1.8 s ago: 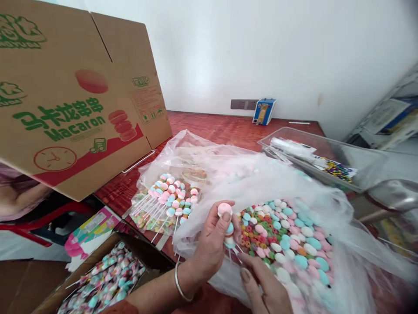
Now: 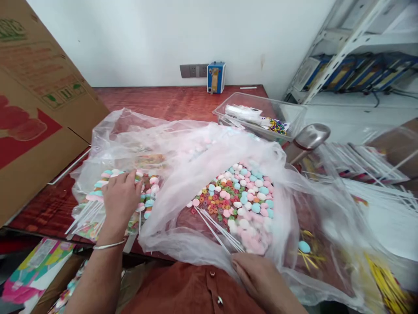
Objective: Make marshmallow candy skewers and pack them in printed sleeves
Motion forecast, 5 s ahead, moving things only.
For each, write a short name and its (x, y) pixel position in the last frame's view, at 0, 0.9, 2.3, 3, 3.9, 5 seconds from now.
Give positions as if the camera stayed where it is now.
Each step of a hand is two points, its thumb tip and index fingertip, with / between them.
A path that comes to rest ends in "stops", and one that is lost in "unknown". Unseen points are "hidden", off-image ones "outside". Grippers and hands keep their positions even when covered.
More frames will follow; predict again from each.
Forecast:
white skewer stick: hidden (223, 214) (250, 218) (275, 223) (259, 216) (252, 224)
blue and pink marshmallow: hidden hidden hidden (247, 198) (251, 194) (251, 218)
left hand: (140, 178)/(135, 170) (223, 206)/(227, 208) (235, 200)/(237, 204) (245, 198)/(249, 202) (256, 200)/(251, 192) (242, 220)/(252, 207)
right hand: (239, 256)/(234, 264) (231, 224)/(225, 225) (246, 219)/(239, 224) (271, 222)/(258, 223) (265, 226)/(251, 208) (255, 222)/(252, 230)

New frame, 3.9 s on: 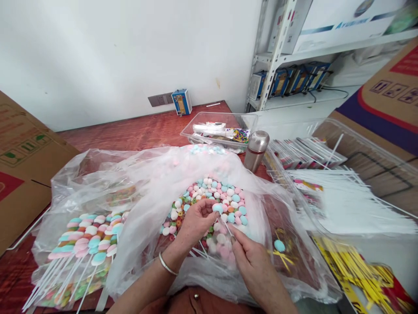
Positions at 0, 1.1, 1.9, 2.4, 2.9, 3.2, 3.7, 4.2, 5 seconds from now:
white skewer stick: (229, 229) (224, 238) (222, 228) (221, 228) (218, 226) (221, 225) (236, 224) (246, 225) (244, 227)
blue and pink marshmallow: (218, 208) (223, 232) (220, 225) (220, 224) (216, 223) (219, 222) (234, 219) (245, 219) (242, 220)
gummy candy ring: hidden hidden hidden (206, 200) (208, 206) (214, 214) (233, 212) (244, 212) (241, 213)
left hand: (222, 213)/(218, 205) (214, 237)/(221, 221) (203, 204)/(205, 205) (202, 204)/(204, 205) (209, 209)/(208, 205) (212, 216)/(216, 213) (207, 197)/(212, 195) (213, 192)/(215, 191) (211, 225)/(222, 216)
right hand: (233, 239)/(222, 222) (227, 235)/(227, 245) (221, 233)/(225, 246) (221, 231)/(225, 244) (219, 229)/(224, 241) (220, 227)/(220, 238) (235, 222)/(232, 232) (247, 225)/(243, 233) (244, 226)/(240, 234)

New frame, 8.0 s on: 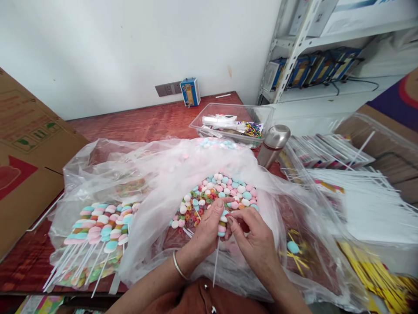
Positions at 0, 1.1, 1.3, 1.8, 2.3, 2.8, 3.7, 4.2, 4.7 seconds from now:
white skewer stick: (219, 243) (230, 232) (233, 237) (238, 225) (227, 227) (223, 227) (222, 227) (249, 220) (262, 225)
blue and pink marshmallow: (222, 231) (226, 224) (230, 229) (235, 218) (224, 219) (219, 221) (218, 221) (246, 214) (260, 218)
white and blue marshmallow: (224, 217) (221, 210) (228, 217) (231, 205) (218, 207) (213, 209) (214, 211) (244, 202) (258, 206)
gummy candy ring: hidden (223, 217) (226, 215) (233, 212) (220, 213) (216, 215) (216, 216) (245, 207) (259, 212)
left hand: (223, 202)/(234, 200) (215, 197)/(226, 203) (225, 203)/(229, 213) (205, 197)/(208, 194) (200, 195)/(203, 192) (208, 199)/(206, 195) (209, 199)/(217, 204) (222, 195)/(227, 193) (225, 193)/(230, 190)
right hand: (231, 218)/(228, 220) (234, 243)/(231, 255) (235, 246)/(229, 239) (238, 232)/(234, 239) (229, 233)/(226, 240) (227, 233)/(224, 245) (223, 231)/(219, 240) (244, 222)/(240, 231) (261, 225)/(253, 230)

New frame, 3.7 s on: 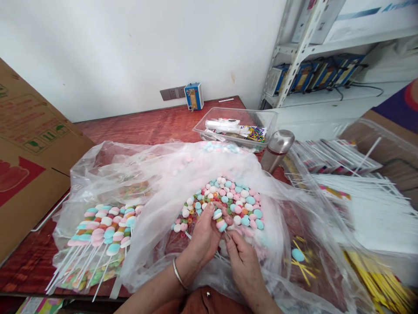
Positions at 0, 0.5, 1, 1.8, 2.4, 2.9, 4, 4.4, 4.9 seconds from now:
white skewer stick: (225, 232) (252, 226) (265, 230) (244, 222) (237, 227) (257, 232) (245, 250) (244, 248) (234, 242)
blue and pink marshmallow: (222, 226) (250, 220) (264, 224) (243, 218) (234, 224) (255, 227) (242, 245) (240, 242) (230, 235)
white and blue marshmallow: (217, 215) (248, 207) (262, 212) (235, 208) (226, 214) (251, 214) (234, 230) (233, 228) (225, 223)
gummy candy ring: (219, 221) (249, 212) (263, 218) (238, 213) (230, 219) (253, 220) (238, 236) (236, 235) (228, 229)
left hand: (213, 203)/(221, 209) (226, 199)/(231, 198) (228, 197)/(233, 195) (231, 225)/(235, 225) (226, 222)/(228, 221) (231, 236)/(241, 228) (228, 216)/(224, 209) (227, 218)/(228, 211) (221, 203)/(222, 204)
right hand: (227, 236)/(222, 246) (249, 228)/(244, 237) (266, 232)/(258, 236) (248, 230)/(245, 237) (241, 237)/(236, 243) (256, 236)/(249, 242) (247, 257)/(242, 266) (244, 252)/(241, 266) (233, 242)/(232, 256)

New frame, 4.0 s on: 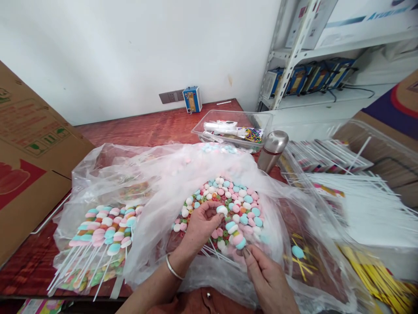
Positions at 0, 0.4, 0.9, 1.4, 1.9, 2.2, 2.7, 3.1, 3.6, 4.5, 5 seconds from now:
white skewer stick: (244, 248) (242, 245) (232, 240) (228, 239) (208, 248) (104, 224) (123, 262) (123, 262) (123, 262) hidden hidden
blue and pink marshmallow: (240, 242) (238, 239) (228, 232) (224, 230) (201, 244) hidden hidden hidden hidden hidden hidden
white and blue marshmallow: (232, 228) (231, 226) (223, 221) (219, 216) (196, 228) hidden hidden hidden hidden hidden hidden
white and blue marshmallow: (222, 210) (224, 212) (219, 209) (212, 206) (187, 216) (102, 203) hidden hidden hidden hidden hidden
gummy candy ring: (236, 234) (234, 232) (226, 226) hidden hidden hidden hidden hidden hidden hidden hidden
white skewer stick: hidden hidden hidden hidden hidden (204, 234) (227, 230) (228, 232) (225, 231) hidden hidden
translucent plastic bag of candies: (212, 204) (212, 204) (212, 204) (212, 204) (212, 204) (212, 204) (212, 204) (212, 204) (212, 204) (216, 189) (214, 193)
left hand: (226, 214)/(222, 207) (225, 216)/(226, 210) (219, 201)/(220, 202) (215, 200)/(217, 204) (187, 212)/(189, 207) (118, 201)/(109, 195) (191, 221)/(196, 220) (205, 210)/(204, 209) (206, 214)/(205, 212) (204, 161)/(202, 155) (216, 165)/(209, 160)
right hand: (245, 253)/(240, 263) (242, 248)/(239, 262) (231, 239)/(231, 253) (232, 254)/(224, 247) (214, 252)/(207, 249) (216, 240)/(212, 241) (226, 254)/(227, 260) (239, 257)/(231, 249) (235, 245)/(228, 239) unknown

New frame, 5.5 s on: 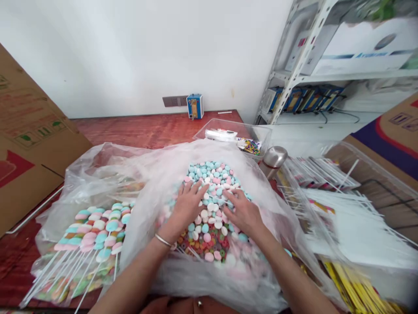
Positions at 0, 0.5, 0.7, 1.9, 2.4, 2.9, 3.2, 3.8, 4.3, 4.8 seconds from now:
white skewer stick: hidden (247, 262) (257, 249) (256, 252) (254, 246) (233, 239) (232, 238) (234, 243) (235, 261) (234, 254)
blue marshmallow: hidden hidden hidden (227, 228) (231, 229) (224, 218) (223, 217) (227, 223) (228, 245) (233, 252)
left hand: (203, 207)/(209, 188) (204, 257)/(214, 244) (210, 252)/(215, 239) (222, 229)/(231, 226) (229, 232)/(231, 226) (231, 225)/(226, 214) (231, 224)/(224, 213) (231, 230)/(228, 221) (229, 253)/(234, 246) (214, 230)/(217, 230)
right hand: (227, 207)/(224, 193) (247, 252)/(244, 239) (251, 248)/(251, 235) (250, 252)/(243, 246) (258, 257)/(248, 241) (246, 265)/(235, 243) (244, 265)/(234, 244) (243, 266)/(233, 243) (239, 270)/(230, 260) (237, 261)/(238, 272)

